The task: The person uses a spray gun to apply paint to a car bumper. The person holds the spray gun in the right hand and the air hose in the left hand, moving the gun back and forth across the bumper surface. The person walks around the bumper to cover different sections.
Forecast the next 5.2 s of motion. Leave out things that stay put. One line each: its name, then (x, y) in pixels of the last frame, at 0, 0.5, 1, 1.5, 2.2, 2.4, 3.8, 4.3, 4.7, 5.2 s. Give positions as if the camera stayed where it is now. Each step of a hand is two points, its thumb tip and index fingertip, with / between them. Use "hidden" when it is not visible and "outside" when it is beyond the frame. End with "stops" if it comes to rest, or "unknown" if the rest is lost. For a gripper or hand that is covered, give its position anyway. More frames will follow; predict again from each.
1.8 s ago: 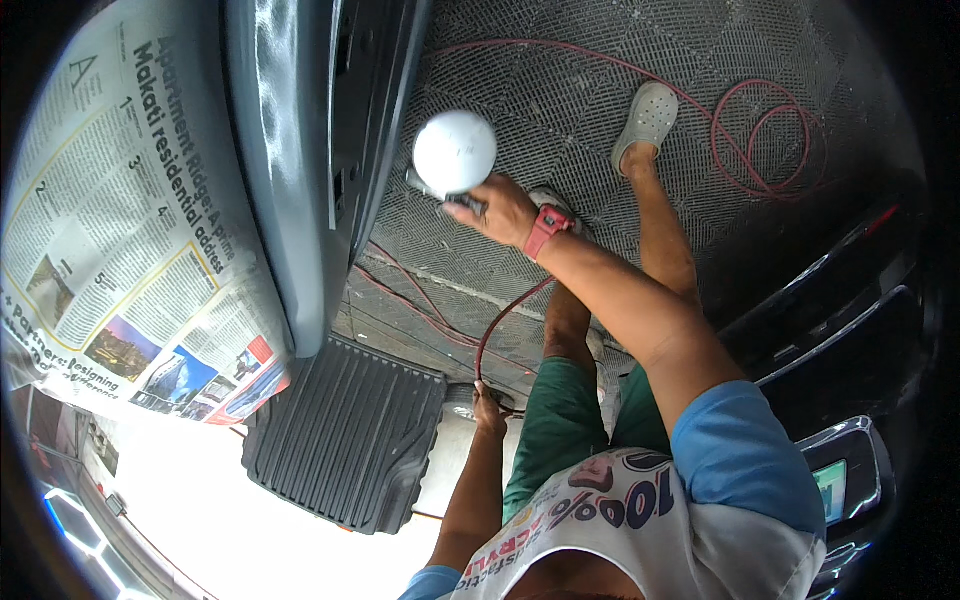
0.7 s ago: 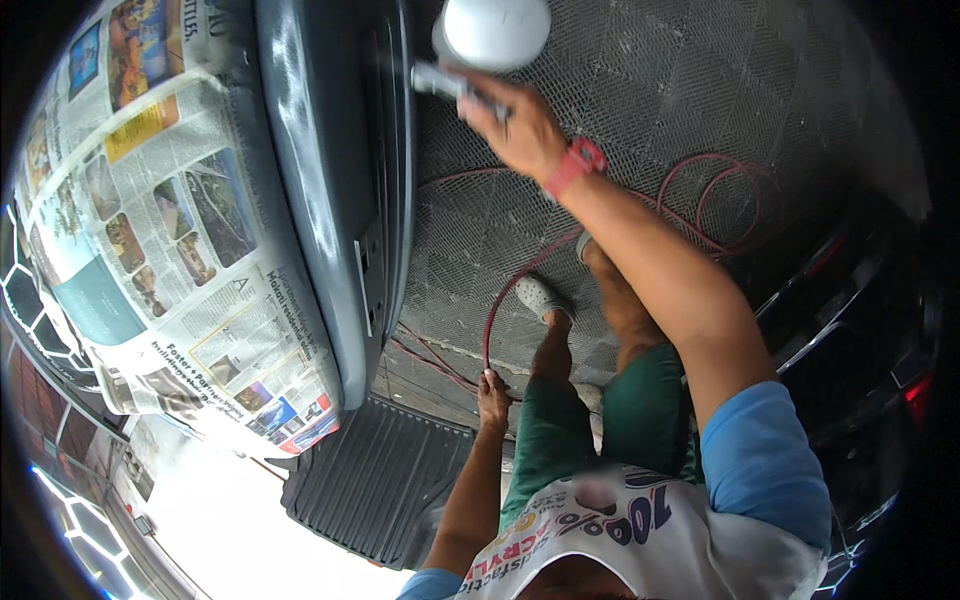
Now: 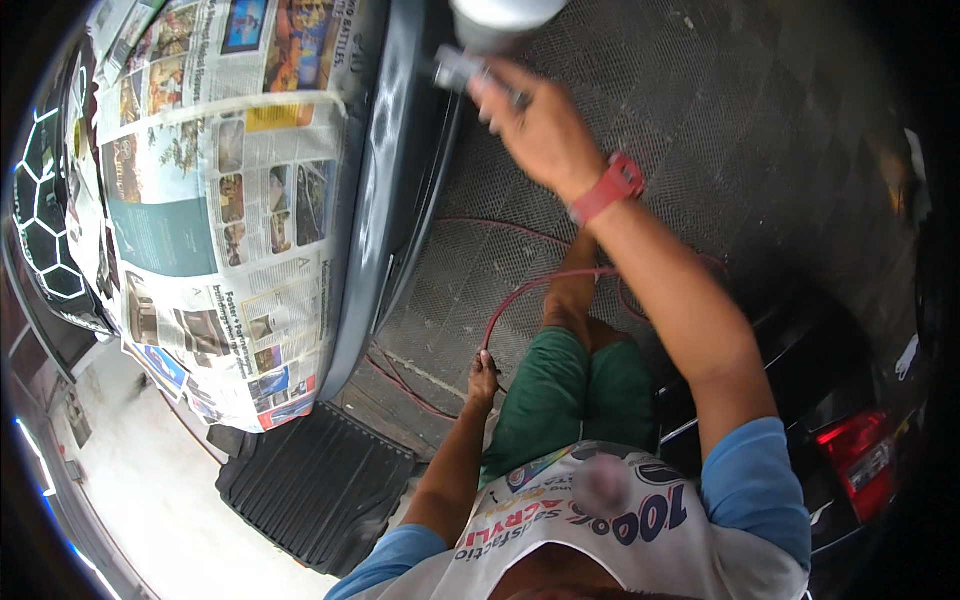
spray gun with metal paint cup: (486, 48) outside outside outside outside outside outside outside outside outside
red air hose: (506, 301) (541, 257) (582, 177) (621, 72) (590, 6) outside (680, 1) (698, 7) outside outside
left hand: (484, 349)/(493, 360) (522, 301)/(523, 319) (558, 222)/(562, 247) (637, 106)/(647, 140) (632, 30)/(655, 55) (671, 16)/(696, 37) outside/(753, 8) outside/(765, 8) outside/(773, 5) outside/(771, 1)
right hand: (472, 90)/(473, 67) (413, 27)/(430, 43) outside outside unknown

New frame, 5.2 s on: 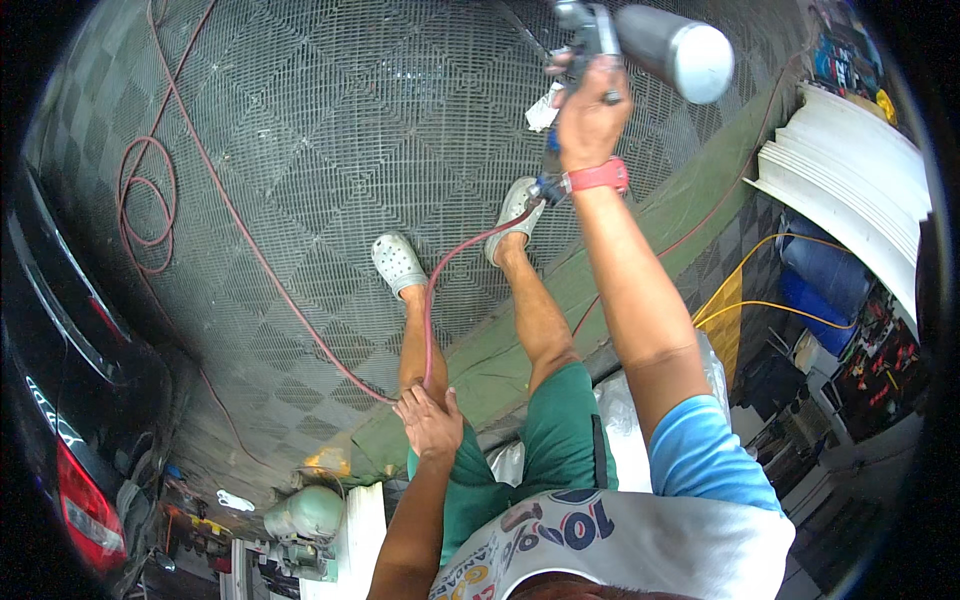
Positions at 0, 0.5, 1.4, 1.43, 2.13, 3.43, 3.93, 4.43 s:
spray gun with metal paint cup: (630, 48) (721, 72) (339, 179) (334, 177) (849, 94) (457, 18) outside (606, 64)
red air hose: (430, 288) (448, 287) (363, 296) (359, 293) (461, 288) (346, 305) (401, 302) (340, 344)
left hand: (451, 392)/(418, 389) (457, 388)/(422, 381) (447, 388)/(411, 388) (443, 389)/(408, 390) (436, 385)/(408, 374) (430, 389)/(397, 379) (421, 382)/(386, 365) (380, 417)/(373, 425)
right hand: (604, 54)/(578, 44) (726, 70)/(681, 50) outside outside (859, 79)/(818, 54) (404, 18)/(443, 2) (345, 32)/(371, 14) (549, 43)/(561, 35)

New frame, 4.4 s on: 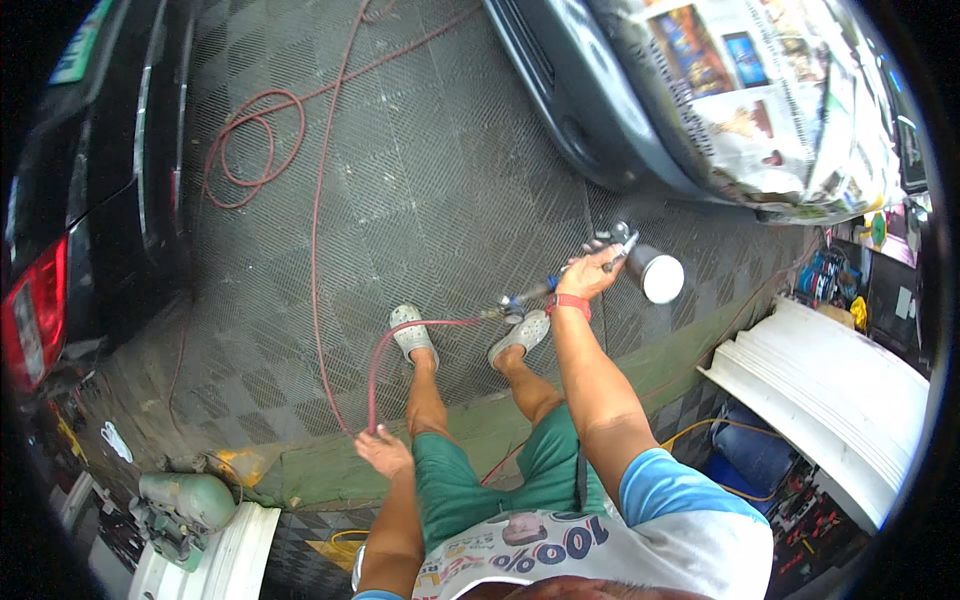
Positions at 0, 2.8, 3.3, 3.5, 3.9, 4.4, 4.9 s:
spray gun with metal paint cup: (636, 261) outside hidden hidden hidden hidden hidden
red air hose: (375, 360) outside hidden hidden hidden hidden hidden
left hand: (380, 429)/(366, 434) outside unknown

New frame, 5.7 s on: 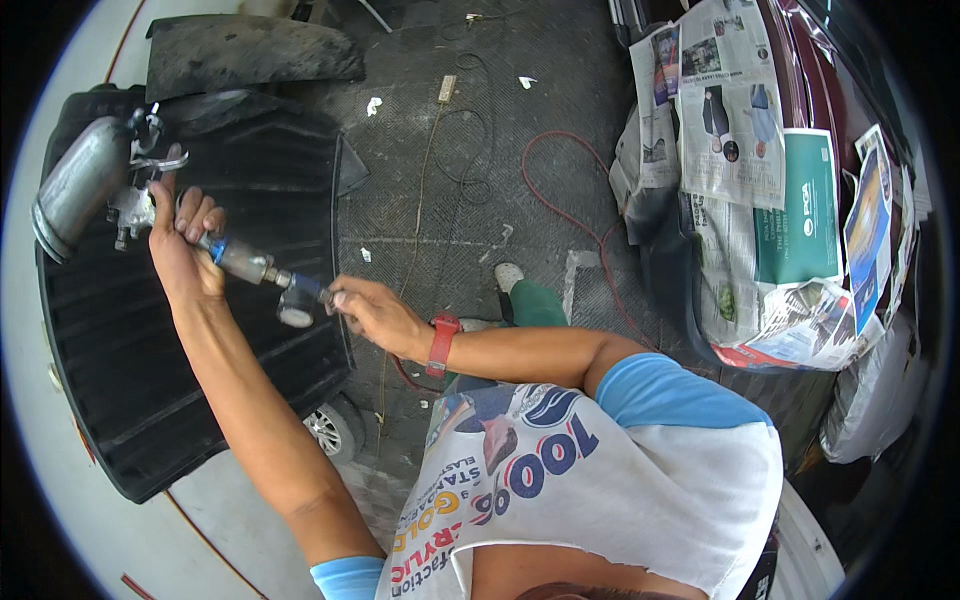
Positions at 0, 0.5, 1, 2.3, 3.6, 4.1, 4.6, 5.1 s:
spray gun with metal paint cup: (120, 192) (221, 292) (387, 419) (436, 325) (768, 381) (785, 389) (823, 414) (803, 520)
left hand: (153, 184)/(177, 157) (242, 286)/(263, 304) (404, 417)/(409, 424) (442, 359)/(435, 351) (765, 391)/(755, 383) (780, 403)/(774, 389) (822, 420)/(823, 404) (817, 513)/(808, 510)
right hand: (332, 301)/(329, 311) (340, 287)/(345, 264) (607, 303)/(620, 300) (570, 486)/(572, 484) (649, 495)/(643, 494) (761, 494)/(754, 494) (804, 484)/(800, 482) (812, 514)/(805, 511)

